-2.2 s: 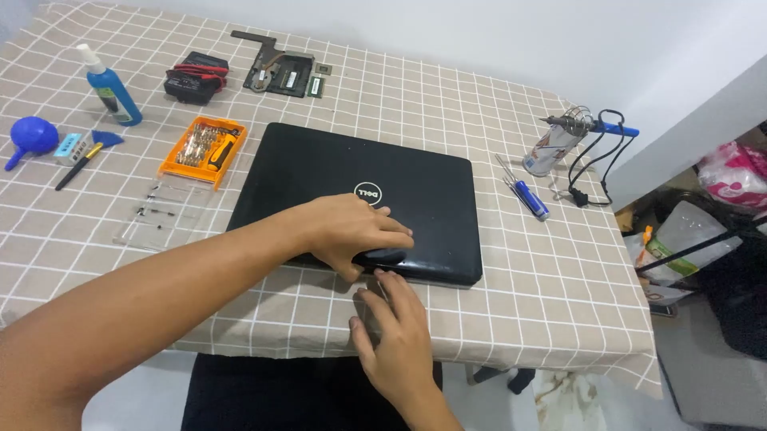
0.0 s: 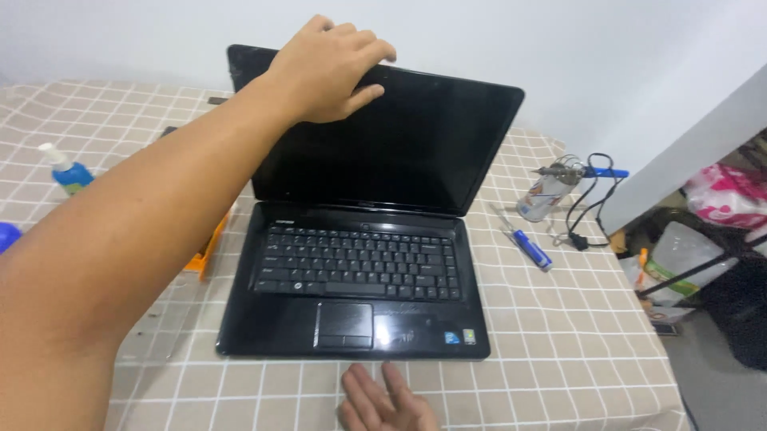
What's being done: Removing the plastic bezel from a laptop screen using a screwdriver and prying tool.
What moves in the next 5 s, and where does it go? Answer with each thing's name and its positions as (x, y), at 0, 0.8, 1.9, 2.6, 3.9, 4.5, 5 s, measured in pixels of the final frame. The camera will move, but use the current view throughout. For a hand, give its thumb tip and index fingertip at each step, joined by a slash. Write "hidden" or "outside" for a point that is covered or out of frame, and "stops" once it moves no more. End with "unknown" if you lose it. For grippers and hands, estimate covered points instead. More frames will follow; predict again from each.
black Dell laptop: (362, 213) (358, 209) (354, 211) (397, 300) (374, 222) (363, 203) (369, 201)
left hand: (379, 90)/(385, 55) (304, 64)/(302, 42) (296, 58)/(266, 56) (182, 310)/(196, 323) unknown
right hand: (401, 401)/(370, 378) (381, 359)/(378, 353) (422, 328)/(427, 304) (551, 249)/(532, 231) (425, 117)/(390, 87) (417, 113)/(385, 89) (396, 102)/(392, 73)

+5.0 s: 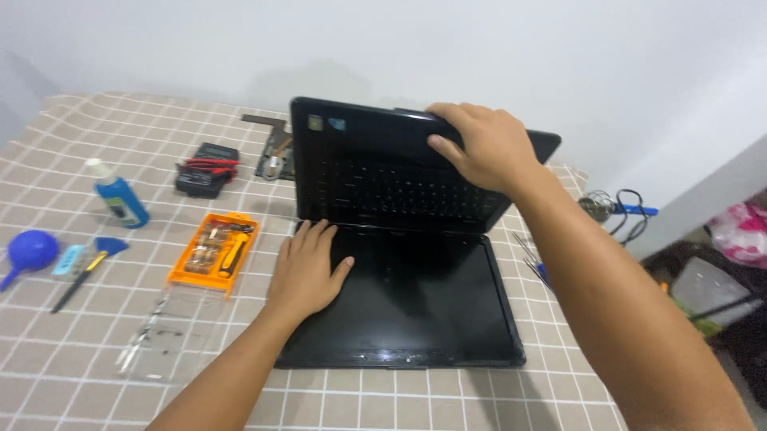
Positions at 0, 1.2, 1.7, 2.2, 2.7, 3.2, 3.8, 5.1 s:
black Dell laptop: (398, 231) (396, 232) (396, 230) (398, 236) (391, 260) (389, 263) (384, 255) (406, 261)
blue-handled screwdriver: (542, 271) (542, 271) (542, 271) (542, 271) (542, 271) (542, 271) (553, 272) (632, 423)
left hand: (349, 261)/(333, 229) (327, 248)/(303, 218) (290, 175)/(288, 180) (303, 182)/(296, 177) (285, 189)/(300, 182) (290, 183)/(298, 177) (298, 188)/(300, 182) outside/(529, 425)
right hand: (433, 138)/(430, 109) (487, 106)/(490, 117) (507, 131)/(531, 106) (499, 203)/(496, 193) (530, 215)/(503, 201) (532, 217)/(499, 202) (543, 270)/(548, 263) (712, 417)/(693, 408)

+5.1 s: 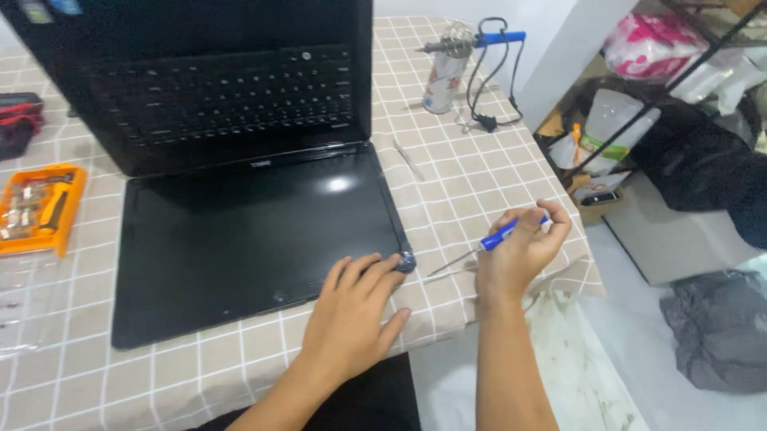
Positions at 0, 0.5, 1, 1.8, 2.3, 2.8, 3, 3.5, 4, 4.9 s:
blue-handled screwdriver: (491, 241) (460, 208) (458, 208) (440, 217) (440, 222) (438, 216) (438, 222) (442, 215) (443, 217) (438, 220)
right hand: (541, 208)/(539, 209) (488, 190)/(497, 170) (477, 198)/(489, 175) (451, 208)/(438, 202) (454, 208)/(432, 208) (459, 205)/(436, 197) (443, 209)/(439, 199) (460, 204)/(450, 184) (453, 210)/(448, 195) (435, 210)/(437, 197)

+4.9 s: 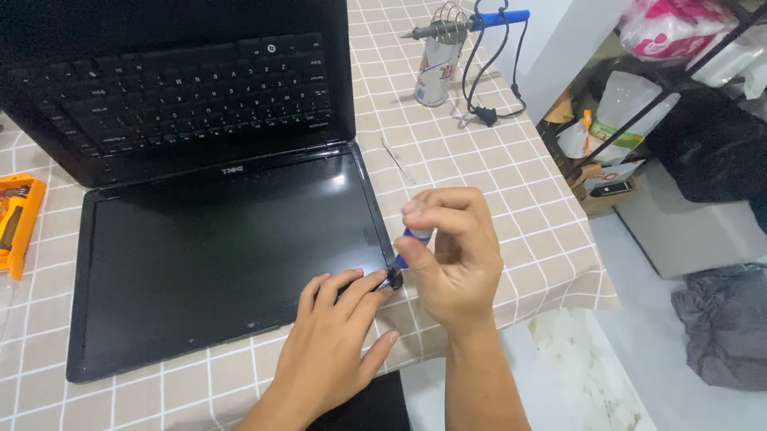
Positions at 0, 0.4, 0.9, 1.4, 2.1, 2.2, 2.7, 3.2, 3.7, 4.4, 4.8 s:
right hand: (407, 237)/(411, 219) (411, 235)/(410, 214) (436, 227)/(415, 208) (414, 247)/(413, 218) (425, 236)/(418, 216) (425, 228)/(423, 210) (431, 225)/(418, 205) (435, 235)/(430, 218) (418, 231)/(420, 215) (420, 232)/(426, 212) (427, 227)/(421, 208)

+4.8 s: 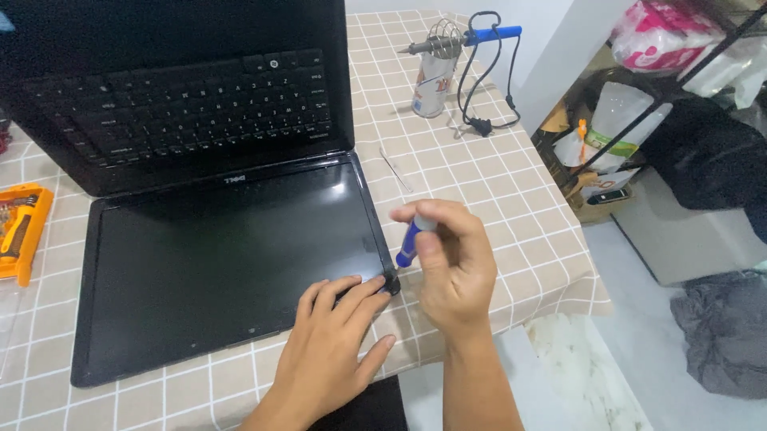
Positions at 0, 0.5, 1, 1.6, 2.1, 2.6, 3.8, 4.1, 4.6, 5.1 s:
blue-handled screwdriver: (407, 251) (409, 252) (409, 255) (408, 257) (410, 249) (474, 250) (205, 314) (176, 326) (194, 321) (188, 327)
tiny screw: hidden hidden hidden hidden (395, 280) hidden outside outside outside outside
left hand: (391, 338)/(386, 298) (390, 336)/(386, 299) (390, 334)/(387, 299) (379, 288)/(391, 283) (383, 289)/(391, 284) (382, 278)/(383, 276) outside outside outside outside
right hand: (421, 234)/(416, 216) (429, 238)/(415, 214) (420, 234)/(422, 214) (416, 238)/(422, 215) (440, 231)/(427, 205) (540, 231)/(545, 211) (209, 257)/(197, 246) (176, 269)/(168, 260) (193, 269)/(188, 259) (190, 271)/(180, 263)

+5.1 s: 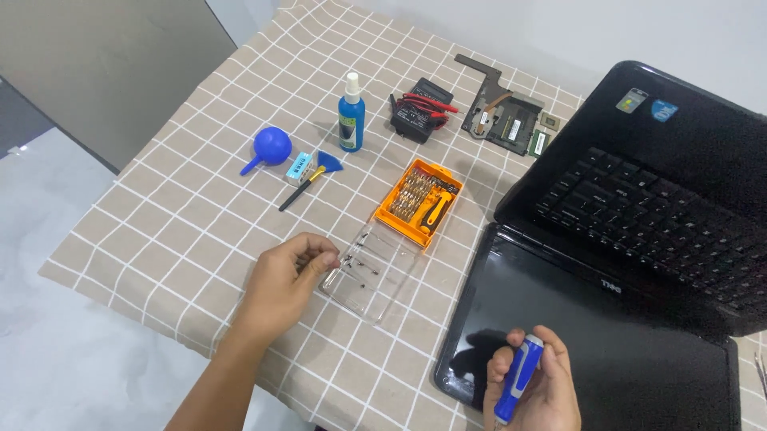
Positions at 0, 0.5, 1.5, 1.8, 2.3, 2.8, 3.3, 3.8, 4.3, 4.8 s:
blue-handled screwdriver: (513, 393) (513, 393) (513, 391) (516, 391) (515, 391) (514, 391) (549, 402) outside outside outside
left hand: (332, 257)/(339, 253) (333, 259)/(334, 230) (306, 259)/(306, 243) (337, 273)/(339, 252) (335, 260)/(337, 229) (339, 258)/(357, 223) (333, 246)/(340, 225) (454, 373)/(466, 360) outside/(527, 418) outside
right hand: (548, 350)/(538, 332) (545, 350)/(537, 335) (547, 347)/(538, 335) (548, 347)/(541, 334) (548, 348)/(541, 334) (546, 349)/(539, 336) (603, 377)/(602, 359) outside outside outside

